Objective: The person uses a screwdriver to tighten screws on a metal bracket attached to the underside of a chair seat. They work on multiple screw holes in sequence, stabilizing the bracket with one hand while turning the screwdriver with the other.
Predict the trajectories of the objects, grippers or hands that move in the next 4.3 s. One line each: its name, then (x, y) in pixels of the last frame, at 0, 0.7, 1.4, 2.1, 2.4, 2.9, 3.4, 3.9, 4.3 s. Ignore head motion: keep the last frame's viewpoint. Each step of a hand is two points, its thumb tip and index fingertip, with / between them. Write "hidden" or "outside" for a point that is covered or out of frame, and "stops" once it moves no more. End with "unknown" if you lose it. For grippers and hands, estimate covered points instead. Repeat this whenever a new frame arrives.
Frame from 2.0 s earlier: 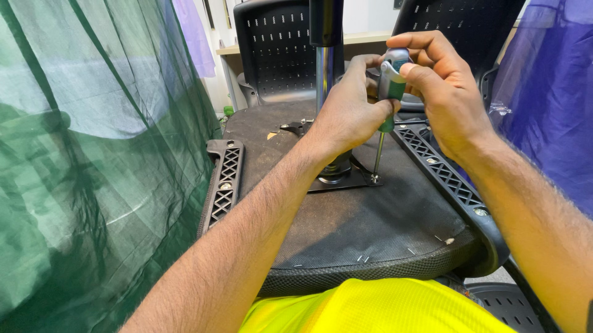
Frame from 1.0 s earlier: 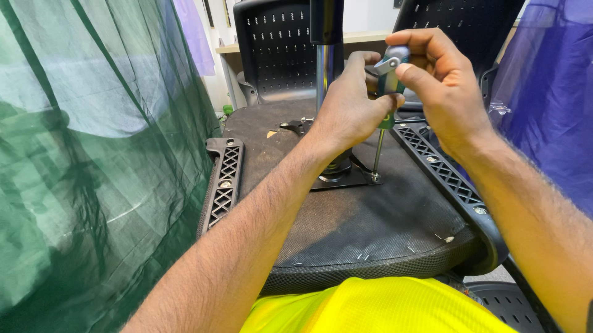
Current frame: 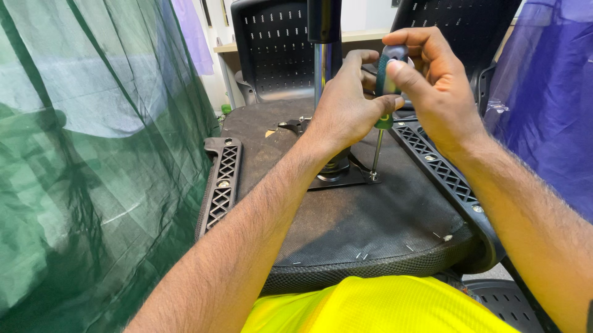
left hand: (399, 100)/(373, 54) (394, 95)/(385, 52) (394, 105)/(373, 68) (398, 107)/(372, 70) (400, 95)/(374, 59) (397, 108)/(370, 72) (394, 102)/(373, 65) (398, 99)/(382, 57) (405, 106)/(373, 71)
right hand: (391, 68)/(388, 44) (397, 73)/(397, 39) (375, 85)/(387, 44) (372, 81)/(382, 46) (380, 75)/(387, 34) (373, 78)/(392, 44) (382, 73)/(395, 36) (390, 68)/(401, 40) (375, 76)/(390, 43)

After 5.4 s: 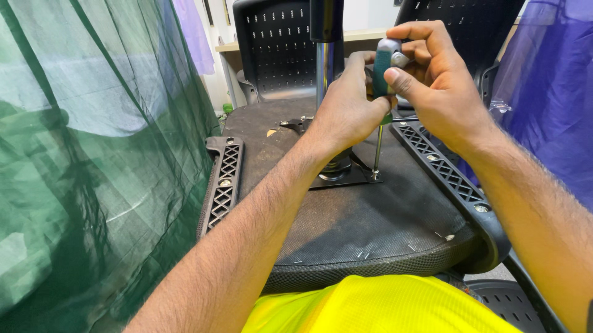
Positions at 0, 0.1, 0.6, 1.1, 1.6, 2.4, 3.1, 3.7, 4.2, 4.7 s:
left hand: (396, 97)/(376, 54) (398, 102)/(373, 59) (396, 103)/(377, 53) (398, 112)/(371, 75) (394, 105)/(375, 70) (397, 113)/(372, 81) (397, 111)/(372, 83) (393, 113)/(372, 77) (390, 107)/(379, 68) (399, 110)/(379, 75)
right hand: (389, 80)/(396, 40) (389, 78)/(398, 41) (390, 70)/(404, 25) (375, 81)/(394, 37) (375, 79)/(389, 33) (375, 76)/(394, 36) (376, 79)/(388, 39) (388, 66)/(397, 30) (390, 73)/(394, 32) (383, 74)/(397, 35)

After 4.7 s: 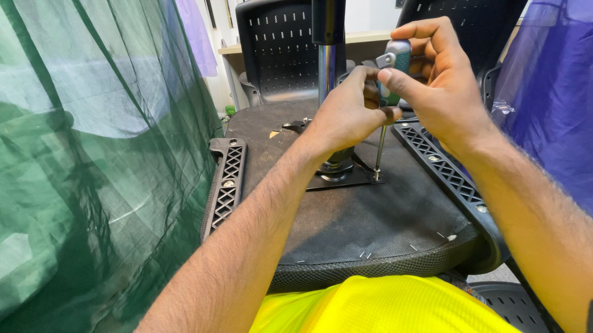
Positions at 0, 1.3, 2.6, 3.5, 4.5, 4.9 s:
left hand: (400, 112)/(381, 78) (406, 111)/(380, 87) (406, 105)/(377, 83) (406, 104)/(375, 74) (397, 97)/(380, 57) (405, 105)/(379, 68)
right hand: (384, 77)/(398, 39) (378, 78)/(401, 37) (376, 77)/(399, 34) (384, 73)/(397, 40) (404, 71)/(406, 37) (386, 68)/(402, 33)

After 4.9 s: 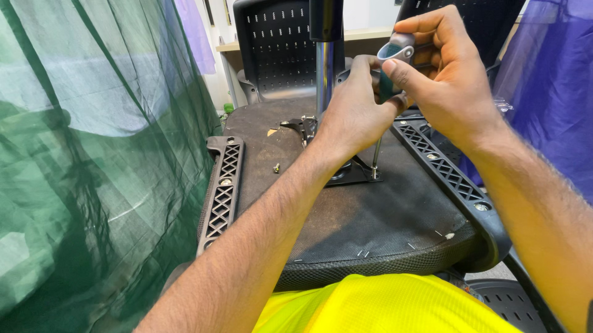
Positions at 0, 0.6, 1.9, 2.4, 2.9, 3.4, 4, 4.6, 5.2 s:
green-handled screwdriver: (386, 94) (383, 96) (393, 96) (395, 97) (395, 97) (393, 98) (396, 89) (400, 91) (395, 104)
left hand: (404, 103)/(378, 66) (399, 105)/(370, 73) (399, 111)/(378, 72) (400, 108)/(387, 66) (409, 106)/(384, 60) (407, 108)/(377, 64) (406, 96)/(382, 48) (406, 96)/(390, 50) (409, 112)/(387, 78)
right hand: (385, 66)/(401, 30) (374, 78)/(391, 32) (384, 70)/(403, 33) (411, 67)/(411, 29) (391, 65)/(405, 30) (390, 73)/(405, 35) (409, 65)/(405, 27) (418, 60)/(418, 31) (386, 84)/(400, 54)

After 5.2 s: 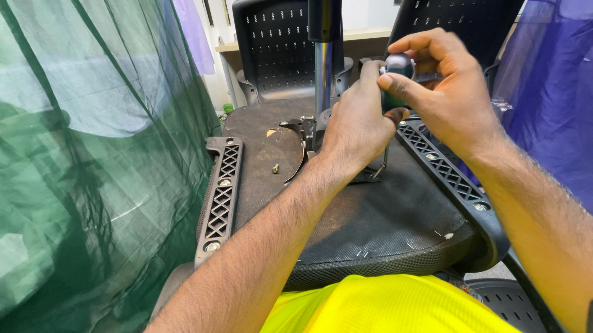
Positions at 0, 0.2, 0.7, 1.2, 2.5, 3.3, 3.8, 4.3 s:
green-handled screwdriver: (392, 104) (392, 106) (445, 113) (443, 121) (295, 118) (291, 116) (291, 116) (288, 122)
silver screw: (379, 172) (379, 172) hidden hidden (274, 170) stops
left hand: (406, 111)/(384, 78) (404, 115)/(382, 74) (383, 181)/(385, 159) (370, 163)/(375, 151) (280, 140)/(287, 128) (294, 127)/(292, 116) (295, 128)/(294, 120) (289, 111)/(270, 75)
right hand: (383, 83)/(396, 53) (387, 96)/(394, 57) (454, 94)/(489, 56) (444, 99)/(463, 80) (281, 96)/(292, 64) (278, 100)/(289, 66) (276, 100)/(285, 62) (288, 100)/(282, 58)

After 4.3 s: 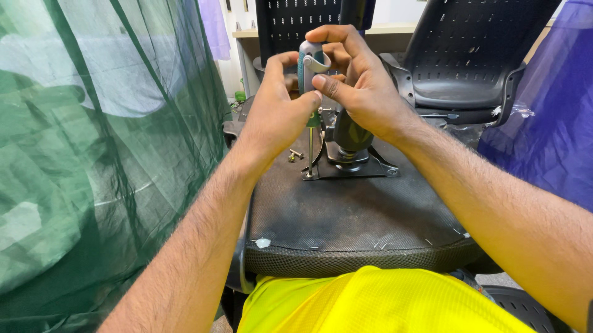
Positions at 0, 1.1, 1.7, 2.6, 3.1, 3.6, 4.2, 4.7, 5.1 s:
left hand: (315, 96)/(297, 59) (320, 90)/(296, 48) (314, 86)/(307, 51) (318, 103)/(303, 60) (318, 99)/(288, 53) (308, 103)/(295, 60) (315, 105)/(288, 64) (315, 103)/(294, 64) (325, 103)/(296, 62)
right hand: (316, 85)/(314, 41) (310, 74)/(311, 41) (321, 66)/(312, 42) (317, 74)/(310, 39) (293, 87)/(307, 40) (320, 79)/(309, 37) (301, 88)/(310, 42) (308, 83)/(311, 38) (306, 85)/(319, 40)

